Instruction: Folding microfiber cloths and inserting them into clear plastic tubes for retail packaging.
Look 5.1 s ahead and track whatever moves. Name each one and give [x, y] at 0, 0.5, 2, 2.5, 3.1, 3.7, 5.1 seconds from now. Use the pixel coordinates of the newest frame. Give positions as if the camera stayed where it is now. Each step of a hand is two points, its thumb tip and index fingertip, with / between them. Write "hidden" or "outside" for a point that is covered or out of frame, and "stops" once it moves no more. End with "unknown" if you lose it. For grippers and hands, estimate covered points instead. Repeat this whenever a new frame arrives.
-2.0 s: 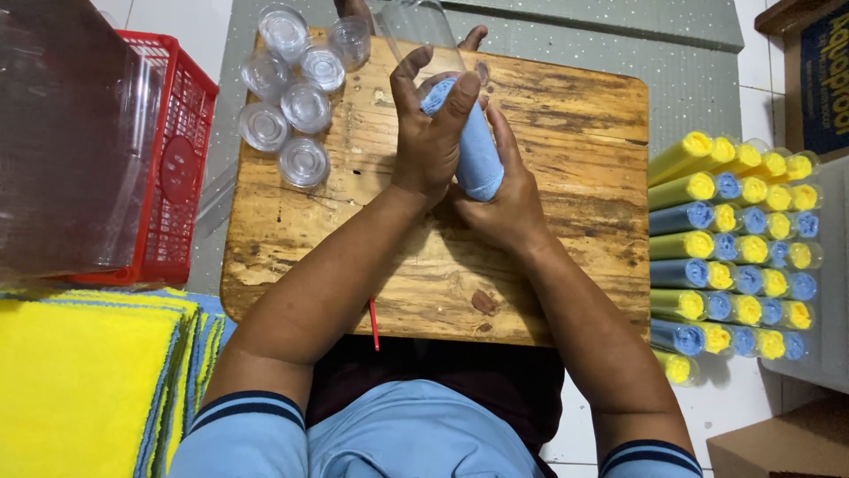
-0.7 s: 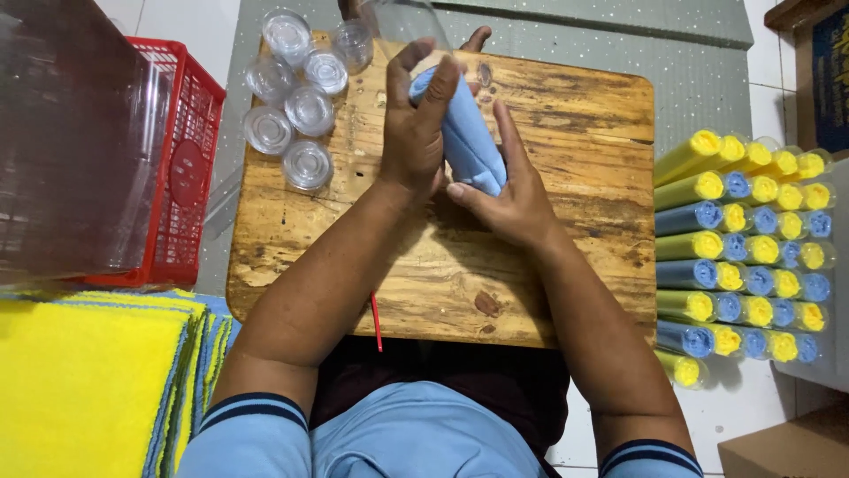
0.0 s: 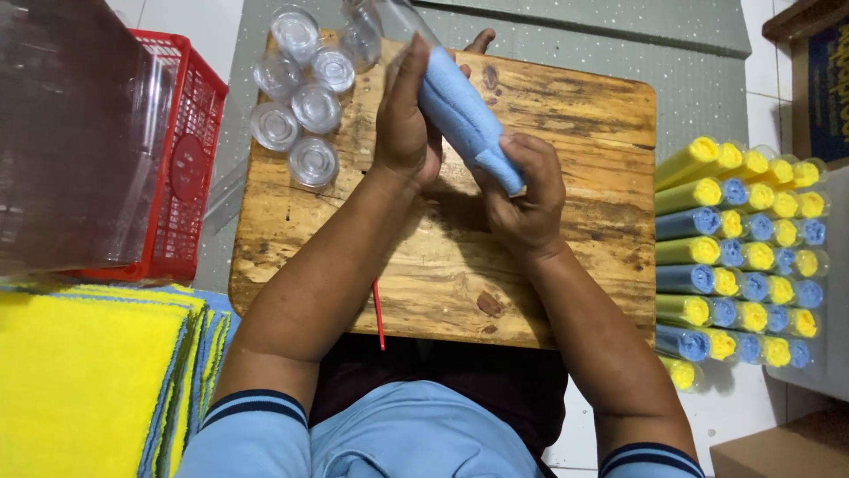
rolled blue microfiber cloth: [467, 119] [461, 120] [474, 134] [482, 139] [483, 129] stops
clear plastic tube: [432, 73] [432, 78] [451, 84] [467, 95] [455, 90] [461, 89] [466, 94]
left hand: [417, 48]/[428, 43] [421, 50]/[430, 49] [471, 77]/[452, 53] [500, 102]/[487, 67] [493, 98]/[457, 67] [493, 89]/[464, 65] [512, 108]/[486, 56]
right hand: [479, 170]/[503, 146] [511, 159]/[511, 146] [476, 182]/[507, 111] [462, 201]/[495, 121] [473, 172]/[531, 104] [463, 193]/[498, 107] [479, 192]/[521, 100]

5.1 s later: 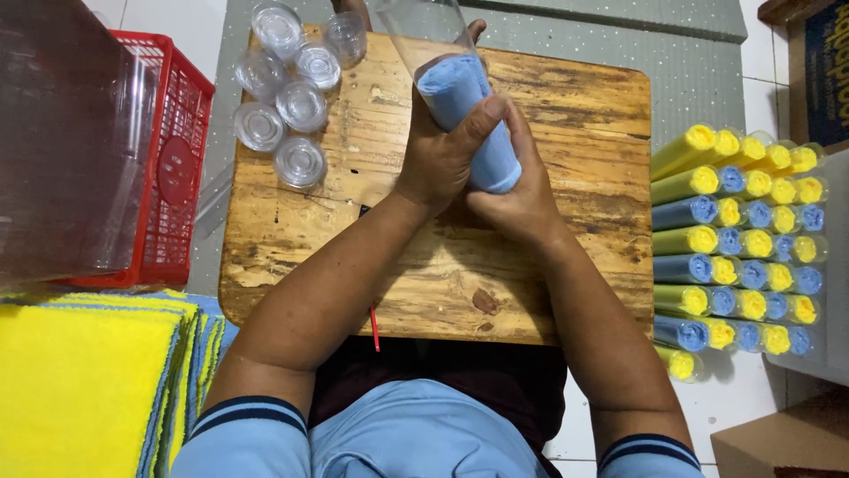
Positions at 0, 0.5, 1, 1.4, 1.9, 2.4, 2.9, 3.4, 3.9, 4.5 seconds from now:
rolled blue microfiber cloth: [471, 119] [462, 118] [471, 112] [466, 120] [466, 116] [464, 119] [458, 120] [465, 120] [467, 121] [449, 114]
clear plastic tube: [454, 86] [438, 78] [452, 79] [442, 82] [450, 82] [440, 85] [434, 86] [442, 88] [443, 88] [429, 83]
left hand: [502, 100]/[473, 46] [477, 73]/[471, 60] [460, 84]/[475, 41] [471, 73]/[477, 50] [441, 69]/[475, 40] [457, 69]/[443, 65] [453, 70]/[434, 56] [468, 77]/[457, 40] [472, 86]/[460, 74] [445, 77]/[460, 68]
right hand: [471, 187]/[512, 91] [457, 186]/[503, 97] [468, 191]/[496, 92] [473, 185]/[522, 85] [458, 196]/[464, 134] [466, 185]/[518, 91] [461, 179]/[514, 98] [464, 193]/[507, 91] [461, 186]/[518, 91] [449, 206]/[477, 108]

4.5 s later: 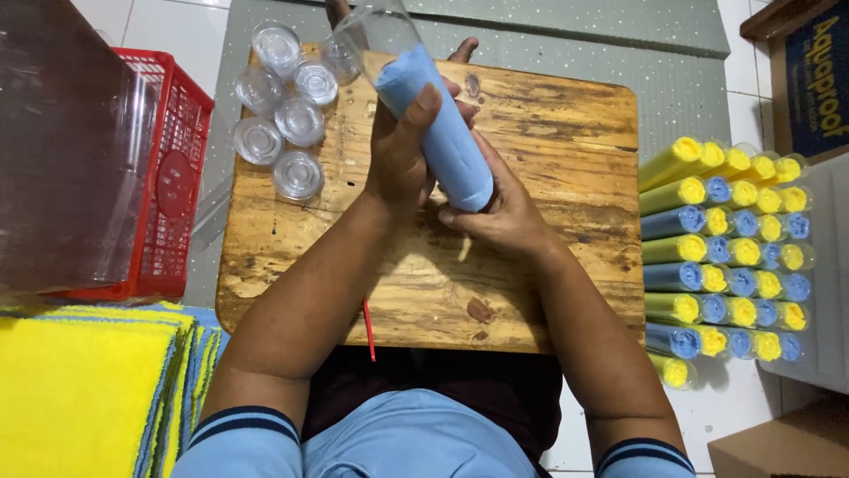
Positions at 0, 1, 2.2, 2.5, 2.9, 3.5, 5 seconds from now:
rolled blue microfiber cloth: [442, 130] [414, 109] [422, 112] [415, 113] [429, 98] [418, 115] [412, 108]
clear plastic tube: [423, 101] [395, 87] [405, 93] [398, 92] [415, 81] [402, 99] [398, 94]
left hand: [437, 96]/[452, 88] [364, 55]/[418, 71] [380, 61]/[427, 79] [369, 56]/[422, 74] [397, 69]/[438, 60] [379, 64]/[431, 79] [386, 71]/[426, 80]
right hand: [443, 218]/[470, 124] [466, 182]/[480, 156] [471, 177]/[486, 163] [460, 186]/[470, 176] [476, 175]/[493, 156] [469, 178]/[474, 173] [470, 182]/[481, 168]

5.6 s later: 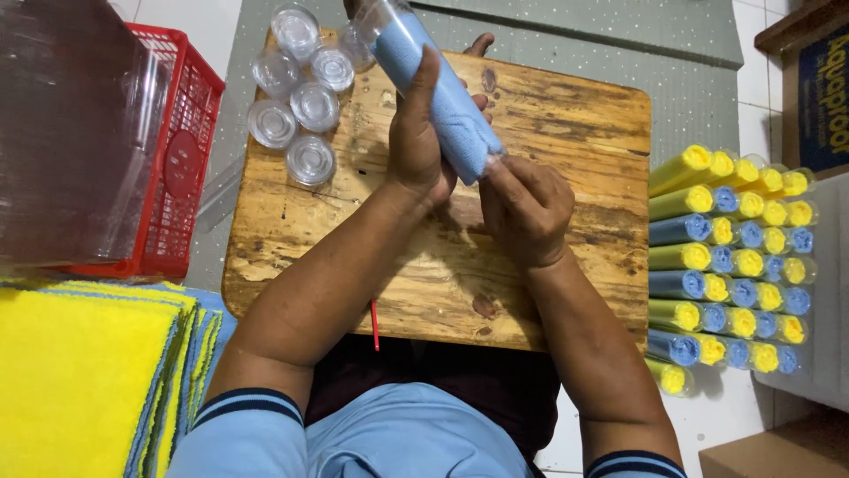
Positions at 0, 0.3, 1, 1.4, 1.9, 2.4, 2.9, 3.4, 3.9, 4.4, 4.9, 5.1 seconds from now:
rolled blue microfiber cloth: [443, 101] [436, 96] [430, 95] [439, 100] [449, 96] [429, 86] [550, 125] [521, 201] stops
clear plastic tube: [434, 88] [428, 86] [421, 86] [430, 89] [445, 92] [424, 80] [545, 126] [517, 205] stops
left hand: [425, 60]/[449, 69] [407, 64]/[454, 77] [402, 64]/[452, 74] [418, 70]/[455, 78] [462, 90]/[470, 81] [397, 59]/[452, 75] [484, 128]/[551, 235] [471, 319]/[454, 295] [320, 236]/[287, 213] [315, 209]/[280, 160] [322, 201]/[285, 154] [319, 197]/[284, 151]
right hand: [487, 167]/[489, 167] [486, 177]/[492, 173] [482, 179]/[477, 189] [481, 179]/[490, 166] [489, 172]/[493, 162] [465, 193]/[487, 158] [600, 141]/[604, 131] [530, 209]/[537, 185] [435, 286]/[435, 275] [318, 192]/[314, 189] [325, 184]/[326, 185] [322, 180]/[326, 182]

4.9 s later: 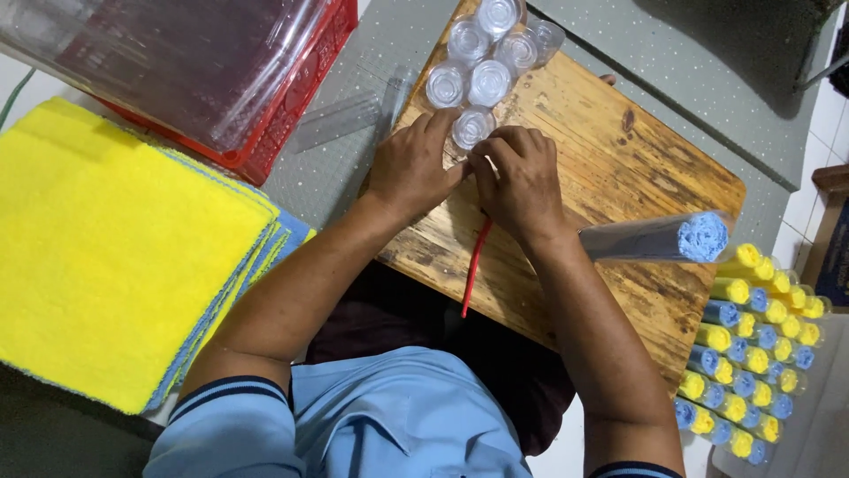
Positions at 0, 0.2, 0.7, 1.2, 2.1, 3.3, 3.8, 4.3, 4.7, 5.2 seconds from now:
rolled blue microfiber cloth: [665, 239] [665, 239] [665, 239] [665, 239] [687, 241] [695, 244] [688, 241] [684, 238] [704, 229] [698, 219]
clear plastic tube: [657, 239] [657, 239] [657, 239] [657, 239] [677, 243] [684, 247] [678, 245] [675, 241] [695, 232] [695, 219]
left hand: [464, 169]/[457, 116] [463, 164]/[459, 113] [484, 151]/[500, 131] [542, 286]/[541, 277] [673, 233]/[706, 200] [684, 237]/[720, 196] [682, 247]/[718, 201] [681, 232]/[720, 195] [702, 218]/[741, 178] [726, 191]/[753, 155]
right hand: [475, 155]/[479, 157] [478, 151]/[484, 155] [526, 168]/[513, 165] [538, 302]/[575, 282] [685, 256]/[728, 217] [687, 261]/[717, 224] [689, 261]/[711, 224] [695, 250]/[711, 216] [718, 238]/[736, 201] [747, 206]/[763, 177]

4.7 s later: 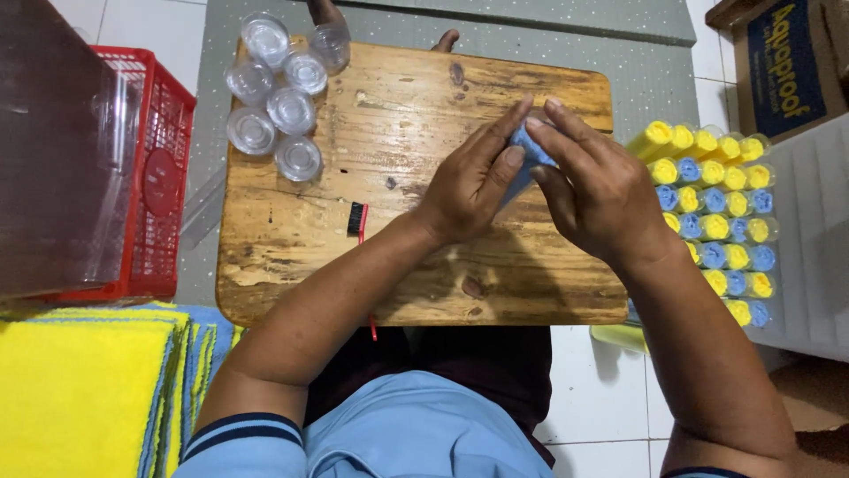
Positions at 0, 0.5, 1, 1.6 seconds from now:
rolled blue microfiber cloth: [524, 159] [523, 150] [512, 144] [506, 131]
clear plastic tube: [521, 165] [523, 150] [513, 140] [507, 126]
left hand: [514, 151]/[529, 96] [529, 113]/[539, 65] [512, 87]/[521, 45] [515, 85]/[507, 69]
right hand: [537, 164]/[527, 122] [551, 119]/[544, 86] [544, 89]/[536, 61] [540, 82]/[530, 53]

